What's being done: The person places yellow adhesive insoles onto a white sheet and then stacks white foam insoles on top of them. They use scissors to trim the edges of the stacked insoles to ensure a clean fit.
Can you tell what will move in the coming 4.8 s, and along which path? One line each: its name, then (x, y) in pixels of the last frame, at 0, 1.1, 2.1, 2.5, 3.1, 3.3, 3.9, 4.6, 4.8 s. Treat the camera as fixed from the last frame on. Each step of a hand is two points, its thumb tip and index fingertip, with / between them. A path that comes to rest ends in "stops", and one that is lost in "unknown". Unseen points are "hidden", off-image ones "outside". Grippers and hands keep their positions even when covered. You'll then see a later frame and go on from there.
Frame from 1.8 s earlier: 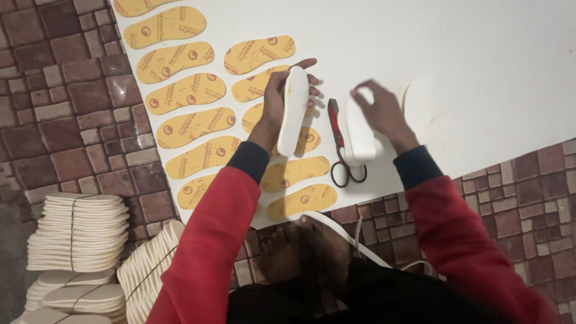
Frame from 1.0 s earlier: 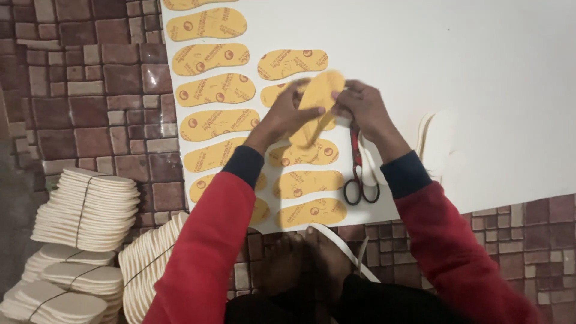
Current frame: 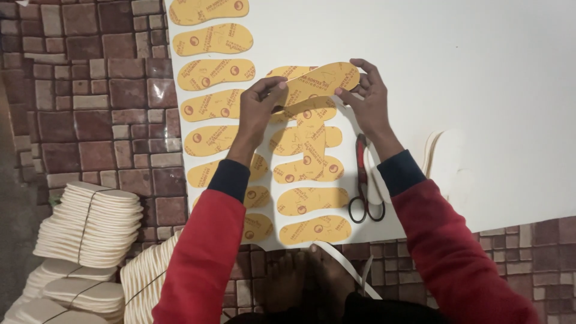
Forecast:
yellow printed insole with white back: (315, 84) (302, 58) (294, 51) stops
yellow printed insole with white back: (311, 147) (311, 147) (311, 147) (311, 147) (311, 147) (311, 147) (318, 136) (312, 99) (303, 77)
left hand: (287, 83)/(286, 76) (263, 62)/(265, 61) (257, 51)/(258, 49) (259, 50)/(258, 47) (260, 53)/(260, 51) (261, 51)/(256, 49) (306, 134)/(303, 109) (288, 79)/(279, 61) (271, 73)/(262, 64)
right hand: (336, 91)/(351, 61) (326, 64)/(338, 46) (320, 57)/(321, 43) (321, 59)/(320, 44) (321, 58)/(321, 44) (326, 51)/(321, 43) (324, 90)/(320, 79) (317, 119)/(316, 104) (332, 84)/(338, 67)

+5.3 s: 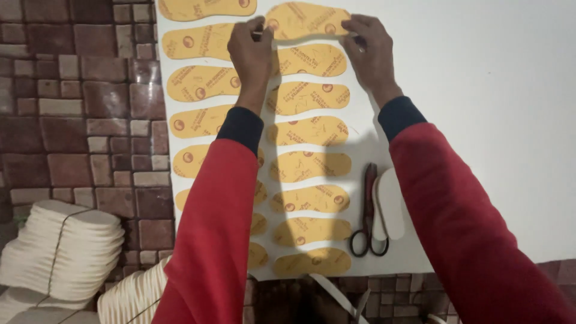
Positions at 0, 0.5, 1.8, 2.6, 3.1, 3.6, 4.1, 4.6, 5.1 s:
white foam insole with yellow back: (391, 203) (391, 203) (391, 203) (391, 203) (391, 203) (391, 203) (391, 212) (397, 197) (341, 204)
left hand: (270, 24)/(261, 15) (272, 24)/(263, 20) (272, 30)/(264, 20) (273, 29)/(265, 23) (276, 36)/(270, 29) (360, 165)/(361, 153) (360, 187)/(362, 177) (380, 168)/(378, 170) (356, 170)/(356, 166)
right hand: (344, 37)/(343, 22) (339, 34)/(341, 21) (343, 33)/(343, 21) (341, 32)/(343, 20) (356, 35)/(353, 29) (371, 173)/(384, 159) (371, 213)/(387, 179) (407, 176)/(403, 167) (374, 217)/(383, 189)

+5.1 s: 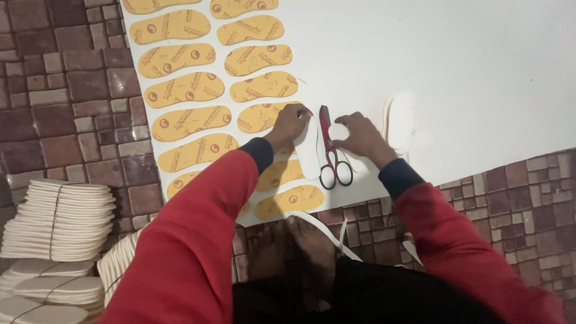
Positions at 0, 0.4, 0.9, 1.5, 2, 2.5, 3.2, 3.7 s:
small stack of white and yellow insoles: (400, 121) (400, 121) (398, 125) (379, 107) (380, 111) (386, 121) stops
yellow printed insole with white back: hidden hidden hidden (365, 104) (352, 109) (348, 97) (284, 67) (262, 50)
left hand: (313, 115)/(312, 112) (310, 114)/(311, 112) (347, 124)/(347, 123) (374, 102)/(356, 90) (361, 101)/(351, 99) (360, 115)/(344, 88) (257, 67)/(248, 59) (233, 52)/(227, 46)
right hand: (332, 143)/(335, 121) (336, 128)/(342, 109) (384, 131)/(412, 98) (370, 111)/(378, 82) (371, 115)/(384, 82) (360, 81)/(356, 80) (314, 73)/(316, 57) (291, 60)/(291, 43)

